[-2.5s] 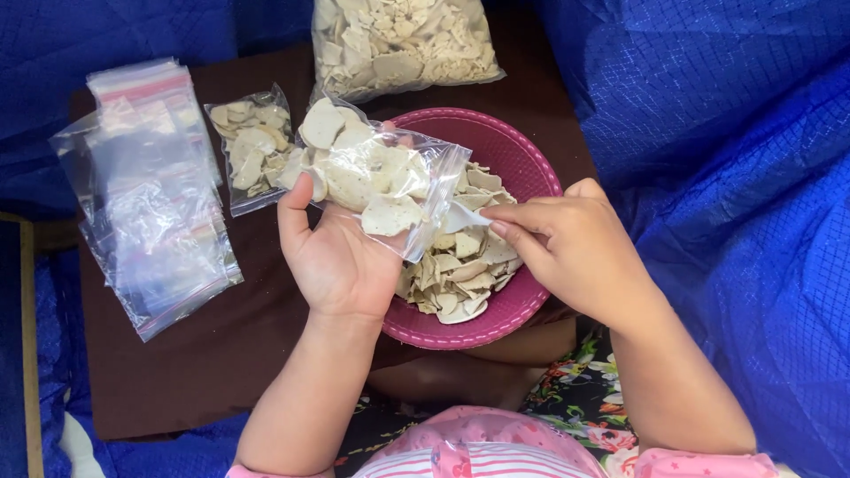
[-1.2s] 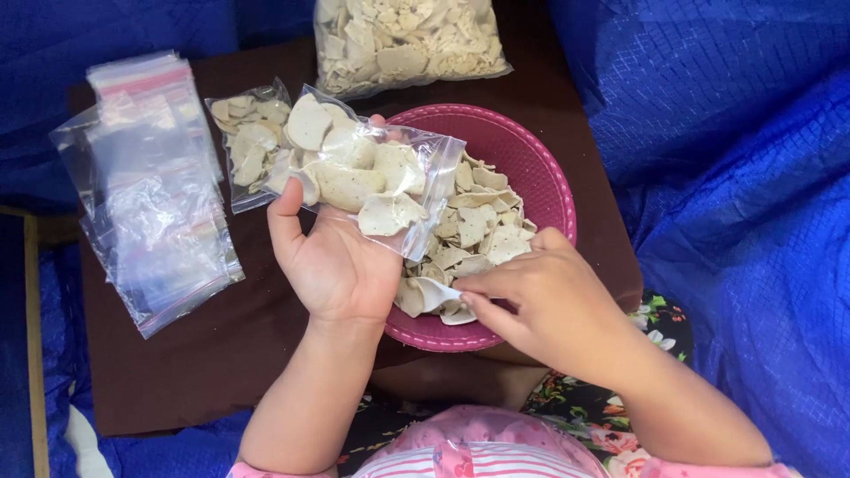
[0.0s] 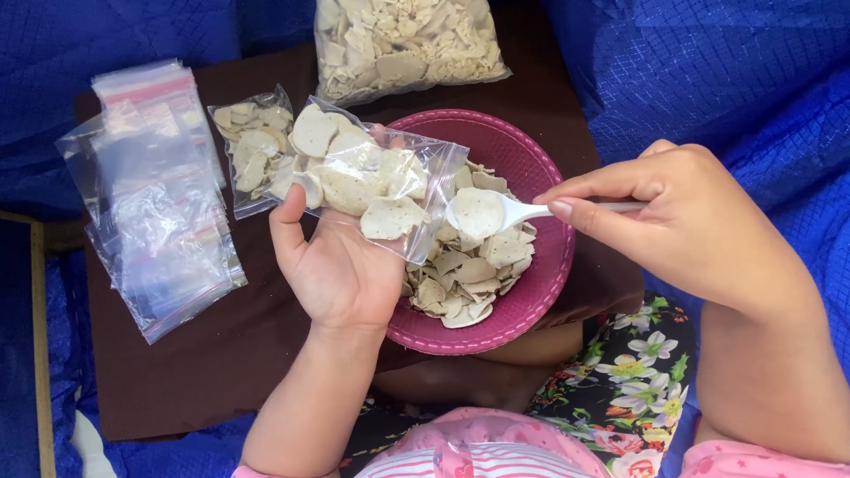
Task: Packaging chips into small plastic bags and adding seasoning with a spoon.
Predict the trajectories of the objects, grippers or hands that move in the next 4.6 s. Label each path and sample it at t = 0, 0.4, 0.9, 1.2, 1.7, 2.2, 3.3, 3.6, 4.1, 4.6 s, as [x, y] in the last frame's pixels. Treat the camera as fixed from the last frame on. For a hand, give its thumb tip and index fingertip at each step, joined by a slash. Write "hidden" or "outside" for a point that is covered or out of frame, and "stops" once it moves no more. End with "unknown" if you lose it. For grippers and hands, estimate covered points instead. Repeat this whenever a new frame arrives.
small zip bag filled with chips: [372, 177] [374, 178] [384, 183] [383, 182] [383, 178] [387, 178] [372, 184] [422, 223] [404, 165] [395, 156]
white plastic spoon: [538, 211] [524, 205] [506, 185] [498, 179] [514, 182] [543, 177] [492, 205] stops
left hand: [298, 194]/[344, 126] [301, 194]/[357, 129] [318, 191]/[377, 129] [335, 191]/[375, 131] [378, 199]/[383, 137] [392, 202]/[399, 156] [404, 217]/[398, 149] [294, 251]/[362, 190] [399, 160]/[409, 154] [352, 122]/[371, 111]
right hand: [561, 212]/[545, 207] [544, 207]/[528, 203] [540, 181]/[531, 175] [523, 173]/[508, 171] [542, 174]/[537, 175] [572, 166]/[560, 164] [458, 212]/[445, 159] [481, 157]/[465, 159] [408, 93]/[394, 65] [424, 111]/[407, 78]

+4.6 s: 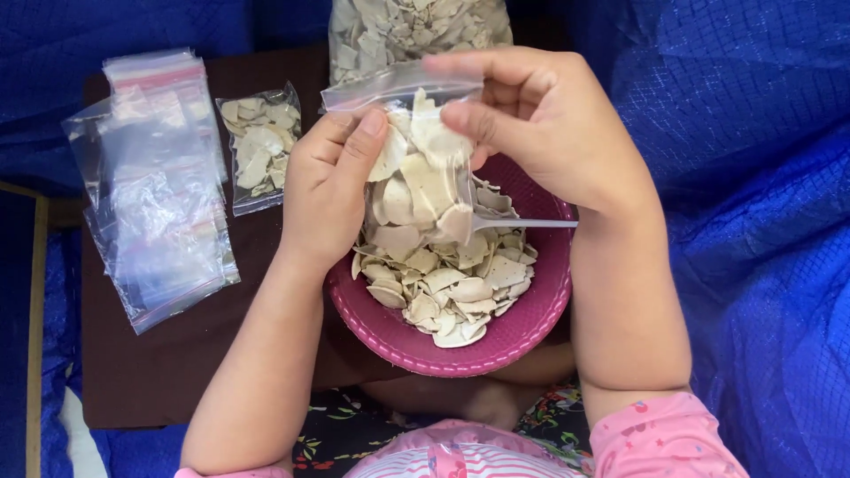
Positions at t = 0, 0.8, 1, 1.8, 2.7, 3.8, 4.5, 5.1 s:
small zip bag filled with chips: [416, 165] [456, 183] [437, 189] [432, 196] [424, 200] [430, 207] stops
left hand: [376, 128]/[394, 118] [440, 127]/[449, 113] [414, 144]/[429, 132] [423, 149]/[413, 132] [413, 145]/[408, 136] [427, 156]/[422, 145] [423, 154]/[425, 143] [430, 160]/[429, 149]
right hand: [449, 123]/[435, 89] [476, 128]/[477, 97] [456, 149]/[448, 122] [457, 138]/[464, 127] [466, 141]/[471, 127] [456, 157]/[459, 143] [460, 156]/[464, 145] [456, 160]/[462, 150]

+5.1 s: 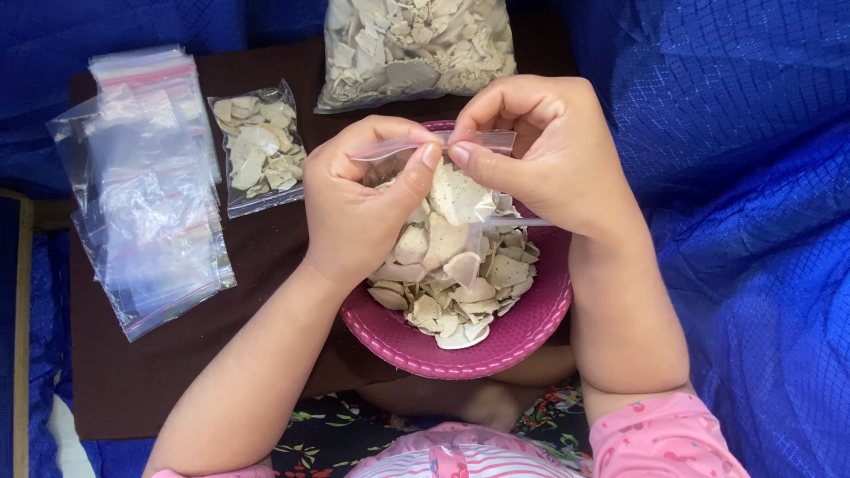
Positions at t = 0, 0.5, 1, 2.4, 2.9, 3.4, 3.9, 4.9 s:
small zip bag filled with chips: [434, 208] [434, 210] [436, 210] [447, 215] [452, 206] [449, 202] [439, 201] [402, 315]
left hand: [432, 158]/[430, 147] [432, 160]/[431, 150] [422, 145]/[423, 136] [412, 138]/[432, 129] [401, 134]/[435, 118] [412, 135]/[438, 123] [413, 131]/[430, 118] [380, 315]/[376, 237]
right hand: [458, 158]/[464, 147] [455, 162]/[461, 151] [462, 145]/[462, 130] [465, 145]/[466, 136] [468, 141]/[469, 126] [466, 137]/[466, 125] [469, 129]/[480, 128] [451, 334]/[438, 215]

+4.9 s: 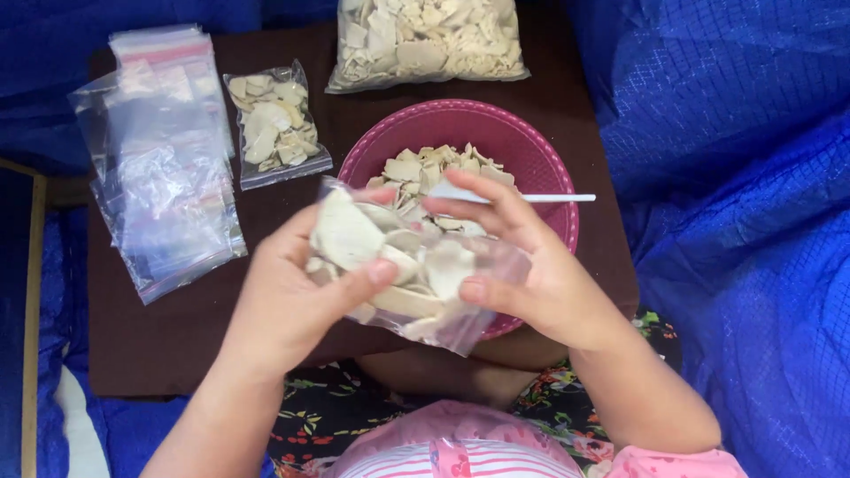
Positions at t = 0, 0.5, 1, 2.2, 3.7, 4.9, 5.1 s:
small zip bag filled with chips: [412, 270] [357, 284] [235, 213] [247, 94] [280, 90] stops
empty clear zip bag with red seal: [166, 215] [166, 215] [166, 215] [166, 215] [179, 214] [207, 173] [338, 181]
left hand: [389, 275]/[386, 203] [387, 317]/[390, 286] [308, 258]/[270, 159] [263, 160]/[239, 111] [168, 208]/[135, 176] [199, 234]/[130, 189] [322, 237]/[239, 176]
right hand: [458, 294]/[447, 181] [438, 324]/[444, 269] [303, 205]/[298, 158] [281, 91]/[280, 57] [280, 191]/[256, 138] [311, 284]/[300, 144] [403, 290]/[388, 249]

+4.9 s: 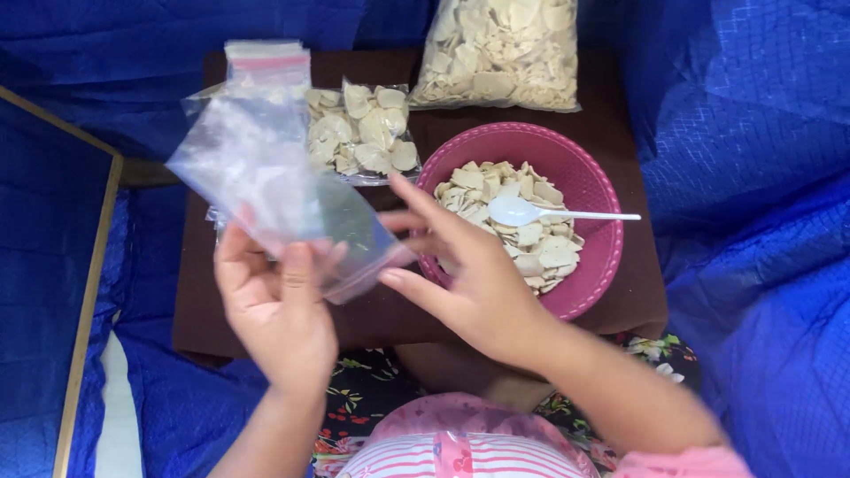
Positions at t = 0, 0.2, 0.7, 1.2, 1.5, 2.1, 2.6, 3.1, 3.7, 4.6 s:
empty clear zip bag with red seal: [286, 199] [391, 212] [462, 219] [492, 190] [482, 211] [482, 175] [483, 166] [493, 147] [475, 136] [489, 135]
left hand: [302, 248]/[252, 210] [395, 255]/[333, 205] [494, 282]/[512, 146] [465, 202]/[460, 186] [462, 194]/[455, 204] [458, 197]/[438, 196] [463, 198]/[451, 185] [459, 204]/[449, 165] [438, 171]/[420, 108] [414, 155]/[415, 112]
right hand: [393, 289]/[394, 185] [456, 301]/[445, 268] [476, 223]/[487, 222] [500, 190]/[516, 184] [516, 192]/[529, 178] [524, 210]/[526, 152] [523, 178]/[529, 143] [552, 147]/[562, 133] [538, 150]/[542, 122] [550, 143]/[596, 87]

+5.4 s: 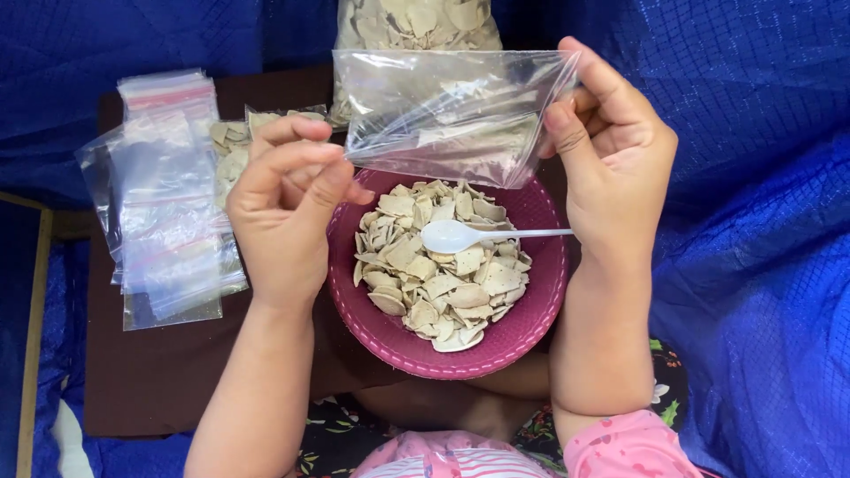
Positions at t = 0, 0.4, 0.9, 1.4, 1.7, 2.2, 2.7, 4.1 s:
empty clear zip bag with red seal: [452, 114] [444, 136] [426, 160] [439, 230] [448, 245] [445, 267] [445, 244] [412, 218]
left hand: [347, 168]/[335, 153] [375, 177]/[310, 82] [299, 152]/[293, 94] [507, 281]/[431, 162] [500, 263]/[450, 184] [491, 280]/[418, 184] [493, 258]/[424, 166] [443, 254]/[382, 136]
right hand: [546, 111]/[571, 51] [532, 117]/[535, 116] [508, 144]/[522, 145] [459, 254]/[480, 243] [457, 269]/[483, 259] [463, 242]/[485, 236] [469, 213]/[500, 216] [470, 237]/[475, 174]

